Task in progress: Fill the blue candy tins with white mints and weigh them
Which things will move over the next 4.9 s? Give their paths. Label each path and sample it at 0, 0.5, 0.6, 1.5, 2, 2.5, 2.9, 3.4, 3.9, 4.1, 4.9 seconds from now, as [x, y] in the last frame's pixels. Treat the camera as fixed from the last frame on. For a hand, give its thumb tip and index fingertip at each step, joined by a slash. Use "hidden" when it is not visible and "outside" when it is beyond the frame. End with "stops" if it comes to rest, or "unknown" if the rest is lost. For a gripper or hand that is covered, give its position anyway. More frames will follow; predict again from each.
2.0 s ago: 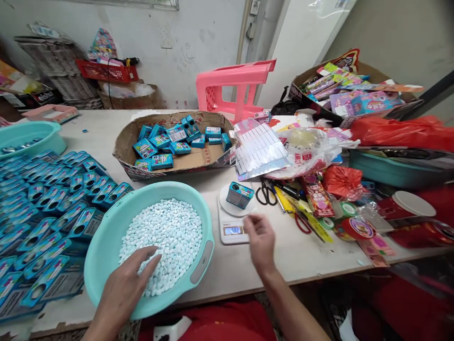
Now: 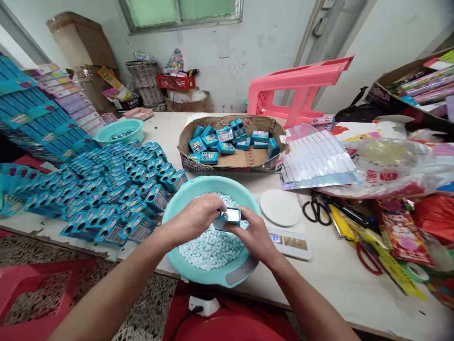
blue candy tin: [228, 218] [232, 215] [231, 216] [204, 219] hidden hidden hidden hidden hidden hidden hidden
blue candy tin: [209, 157] [209, 157] [209, 157] [209, 157] [209, 157] [209, 157] [211, 155] [215, 151] [213, 187] [222, 198] [251, 205]
left hand: [220, 209]/[225, 214] [199, 251]/[203, 251] [198, 242]/[201, 243] [198, 223]/[201, 207] [166, 196]/[162, 191] [188, 161]/[187, 157] [212, 165]/[215, 150] [217, 161]/[215, 140] [209, 180]/[214, 181] [220, 188]/[223, 184] unknown
right hand: [226, 225]/[227, 215] [233, 221]/[235, 210] [231, 222]/[233, 211] [213, 220]/[214, 205] [233, 162]/[236, 160] [233, 172]/[234, 173] [234, 174]/[233, 173] [231, 168]/[233, 163] [238, 203]/[245, 182] [241, 207]/[245, 186] [251, 209]/[256, 199]

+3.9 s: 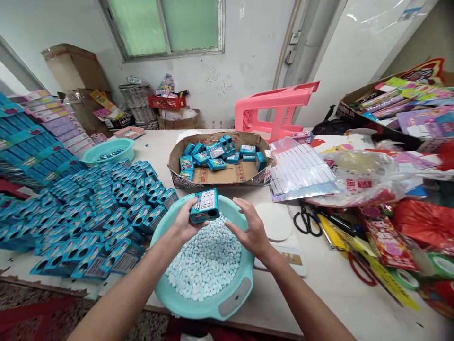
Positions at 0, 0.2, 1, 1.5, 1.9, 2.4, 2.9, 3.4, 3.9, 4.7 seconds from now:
blue candy tin: [204, 206] [213, 217] [241, 224] [232, 231] [213, 249] [211, 248] [211, 246] [212, 245] [224, 236] [212, 244]
left hand: [199, 199]/[205, 200] [210, 208]/[214, 202] unknown
right hand: [229, 223]/[233, 201] [231, 227]/[234, 205] [241, 228]/[247, 217] [228, 233]/[234, 224] [208, 257]/[211, 244] [204, 255]/[207, 241] [203, 255]/[208, 240] [210, 255]/[215, 239] [222, 241]/[227, 227] [207, 255]/[210, 241]

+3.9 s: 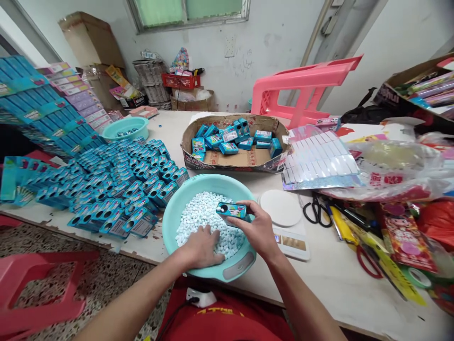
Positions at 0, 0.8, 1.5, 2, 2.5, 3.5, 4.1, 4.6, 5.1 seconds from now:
blue candy tin: [232, 212] [220, 218] [221, 218] [221, 218] [225, 215] [287, 203] [287, 203] [287, 203] [233, 213]
left hand: [223, 256]/[217, 236] [205, 190]/[203, 195] [211, 188]/[211, 195] [213, 192]/[213, 197] [220, 209]/[223, 207] [223, 248]/[222, 236] [217, 240]/[218, 243] [214, 221]/[212, 223] [220, 205]/[225, 206]
right hand: [230, 215]/[236, 204] [215, 226]/[219, 215] [215, 224]/[220, 212] [215, 226]/[220, 211] [220, 222]/[225, 211] [313, 204]/[322, 197] [318, 213]/[319, 210] [285, 202]/[295, 195] [230, 222]/[234, 208]

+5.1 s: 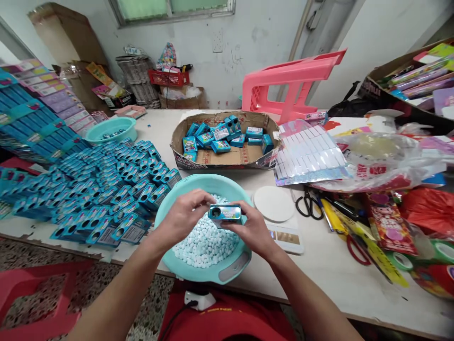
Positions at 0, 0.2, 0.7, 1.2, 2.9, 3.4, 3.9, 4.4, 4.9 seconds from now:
blue candy tin: [226, 214] [225, 214] [226, 217] [214, 222] hidden hidden hidden hidden hidden
blue candy tin: [190, 156] [190, 156] [190, 156] [190, 156] [195, 155] [209, 160] [215, 215] [237, 203] [223, 210]
left hand: [211, 209]/[216, 209] [208, 205]/[217, 205] [200, 241]/[203, 242] [201, 218]/[208, 213] [209, 151]/[205, 147] [210, 165]/[210, 138] [212, 197]/[217, 205] unknown
right hand: [223, 224]/[227, 209] [220, 223]/[224, 210] [221, 224]/[226, 210] [210, 231]/[214, 217] [225, 200]/[224, 196] [227, 197]/[230, 187] [217, 224]/[216, 194] [229, 205]/[240, 196] [218, 213]/[225, 204]

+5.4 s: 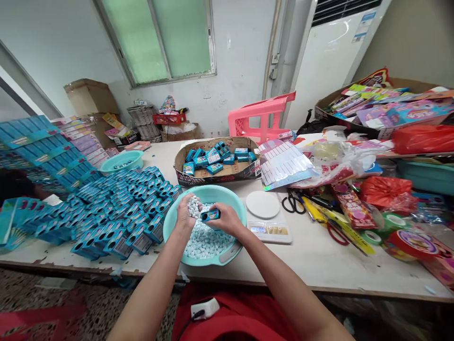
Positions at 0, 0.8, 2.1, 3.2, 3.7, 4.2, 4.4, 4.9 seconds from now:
left hand: [194, 195]/[193, 199] [203, 187]/[202, 194] [217, 251]/[214, 237] [201, 188]/[200, 193] [203, 184]/[203, 190] [203, 186]/[206, 195] [204, 187]/[206, 191] [197, 193]/[197, 196]
right hand: [207, 222]/[210, 212] [208, 217]/[211, 206] [213, 209]/[216, 202] [209, 217]/[212, 206] [209, 215]/[213, 205] stops

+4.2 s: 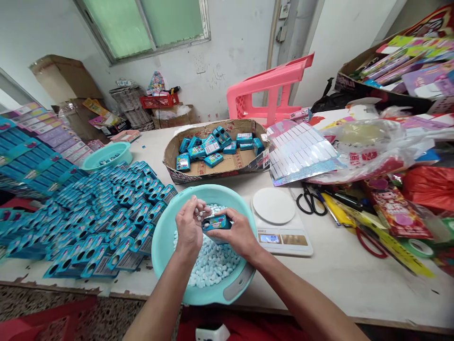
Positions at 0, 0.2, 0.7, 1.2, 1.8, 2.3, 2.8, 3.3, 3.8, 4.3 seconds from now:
blue candy tin: [216, 224] [216, 223] [216, 224] [275, 193] [281, 200] [281, 200] [281, 200] [219, 224] [209, 229] [260, 205]
left hand: [197, 197]/[201, 209] [197, 199]/[200, 204] [189, 207]/[190, 210] [202, 248]/[201, 248] [203, 247]/[203, 244] [203, 247]/[203, 245] [215, 270]/[221, 266] [181, 204]/[183, 212] [178, 196]/[185, 211] [203, 238]/[203, 231]
right hand: [208, 234]/[213, 218] [208, 233]/[214, 216] [210, 235]/[215, 217] [271, 196]/[279, 184] [337, 213]/[327, 211] [326, 215]/[327, 213] [280, 200]/[284, 193] [217, 233]/[221, 218] [203, 240]/[206, 228] [256, 209]/[262, 198]

